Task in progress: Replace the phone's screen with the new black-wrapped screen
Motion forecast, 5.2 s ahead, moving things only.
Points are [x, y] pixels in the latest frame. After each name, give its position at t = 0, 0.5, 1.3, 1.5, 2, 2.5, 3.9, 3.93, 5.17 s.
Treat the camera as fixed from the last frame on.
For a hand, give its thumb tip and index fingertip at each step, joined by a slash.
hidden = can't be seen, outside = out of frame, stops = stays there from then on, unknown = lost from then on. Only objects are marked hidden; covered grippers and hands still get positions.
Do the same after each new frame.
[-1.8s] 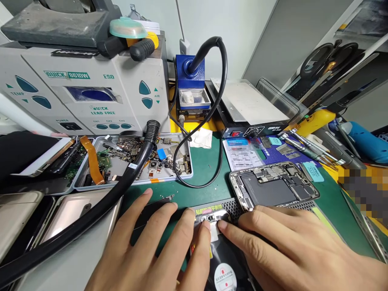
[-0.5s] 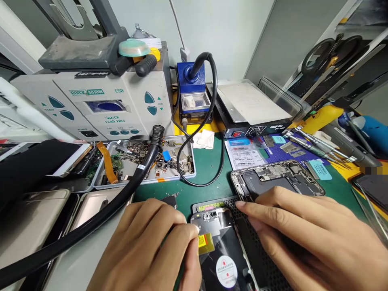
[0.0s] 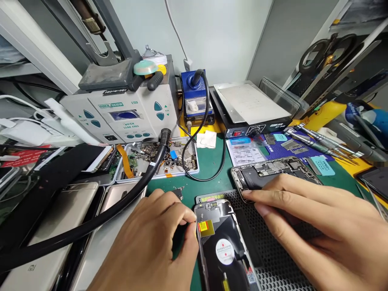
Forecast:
left hand: [184, 220]/[190, 229] [189, 211]/[189, 226] [179, 234]/[198, 230] [180, 233]/[197, 230] [221, 227]/[225, 257] [207, 241]/[215, 252] [186, 217]/[207, 212] [186, 218]/[208, 212] [191, 223]/[211, 214]
right hand: [266, 207]/[247, 196] [283, 214]/[258, 208] [279, 213]/[257, 204] [278, 211]/[257, 203] [258, 238]/[235, 230] [255, 244]/[248, 252] [223, 208]/[217, 218] [223, 208]/[217, 218] unknown

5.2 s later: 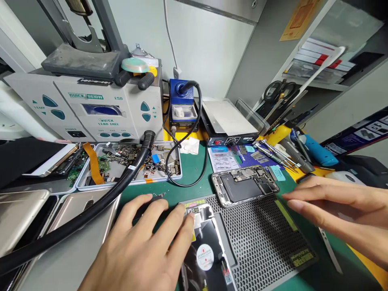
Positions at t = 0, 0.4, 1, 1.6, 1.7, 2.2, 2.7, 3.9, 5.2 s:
silver precision screwdriver with green grip: hidden hidden [274, 151] [246, 161] [245, 162] [234, 163] [240, 169] [220, 183] [223, 171]

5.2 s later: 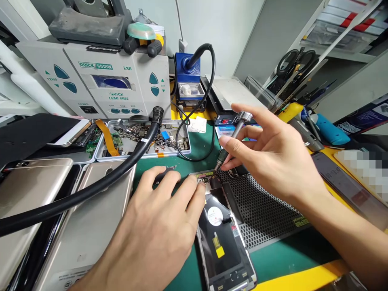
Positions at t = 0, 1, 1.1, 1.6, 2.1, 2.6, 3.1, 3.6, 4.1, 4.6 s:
right hand: [221, 140]/[228, 107] [218, 141]/[224, 112] [218, 141]/[224, 112] [217, 142]/[223, 114] [217, 141]/[224, 113] [219, 140]/[224, 116] [219, 140]/[223, 119] [220, 141]/[224, 119] [222, 141]/[228, 115] [223, 155]/[229, 107]

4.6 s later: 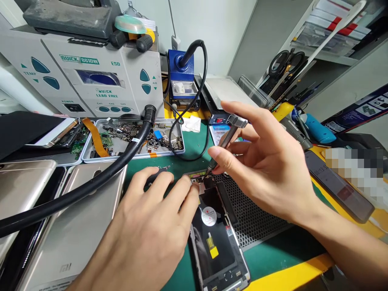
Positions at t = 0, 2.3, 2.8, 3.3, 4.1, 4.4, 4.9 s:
silver precision screwdriver with green grip: [225, 142] [217, 163] [216, 160] [219, 162] [231, 135] [236, 137] [238, 142]
left hand: [184, 208]/[197, 192] [186, 204]/[198, 190] [181, 204]/[199, 189] [181, 203]/[199, 189] [175, 203]/[197, 189] [180, 189]/[187, 180] [187, 192]/[192, 202]
right hand: [216, 155]/[221, 106] [216, 188]/[193, 134] [220, 184]/[194, 129] [217, 182]/[195, 130] [220, 152]/[225, 104] [232, 136]/[240, 96] [236, 143]/[239, 99]

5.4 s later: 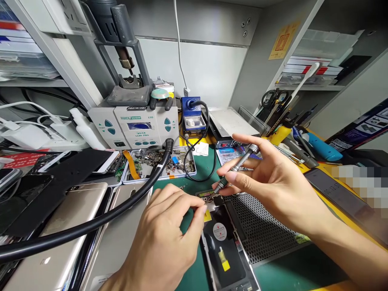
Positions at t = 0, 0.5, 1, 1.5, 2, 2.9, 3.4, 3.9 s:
silver precision screwdriver with green grip: [234, 168] [234, 168] [234, 169] [234, 169] [231, 170] [222, 176] [218, 180] [214, 183]
left hand: [199, 207]/[204, 215] [197, 206]/[202, 215] [199, 206]/[200, 214] [199, 207]/[200, 216] [195, 222]/[208, 213] [197, 220]/[206, 213] [197, 225]/[208, 216] [198, 224]/[207, 217]
right hand: [230, 170]/[232, 137] [229, 170]/[232, 137] [230, 171]/[232, 138] [229, 172]/[232, 138] [224, 185]/[221, 143] [222, 193]/[207, 152] unknown

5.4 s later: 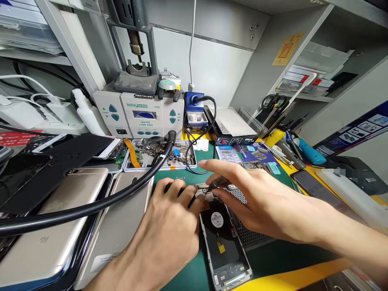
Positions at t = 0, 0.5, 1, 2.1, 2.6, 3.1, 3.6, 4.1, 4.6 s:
silver precision screwdriver with green grip: [217, 184] [219, 184] [234, 173] [229, 173] [229, 176] [227, 177] [227, 178] [229, 179] [324, 152]
left hand: [197, 209]/[208, 200] [196, 211]/[206, 205] [195, 209]/[205, 205] [195, 207]/[201, 209] [195, 209]/[206, 201] [195, 208]/[206, 201] [194, 209]/[206, 200] [194, 209]/[205, 202] [195, 207]/[206, 206]
right hand: [225, 193]/[200, 167] [223, 194]/[204, 168] [235, 186]/[226, 145] [226, 190]/[219, 150] [229, 190]/[218, 152] [230, 192]/[218, 152] [230, 193]/[217, 155] [228, 193]/[215, 157] [331, 170]/[320, 138]

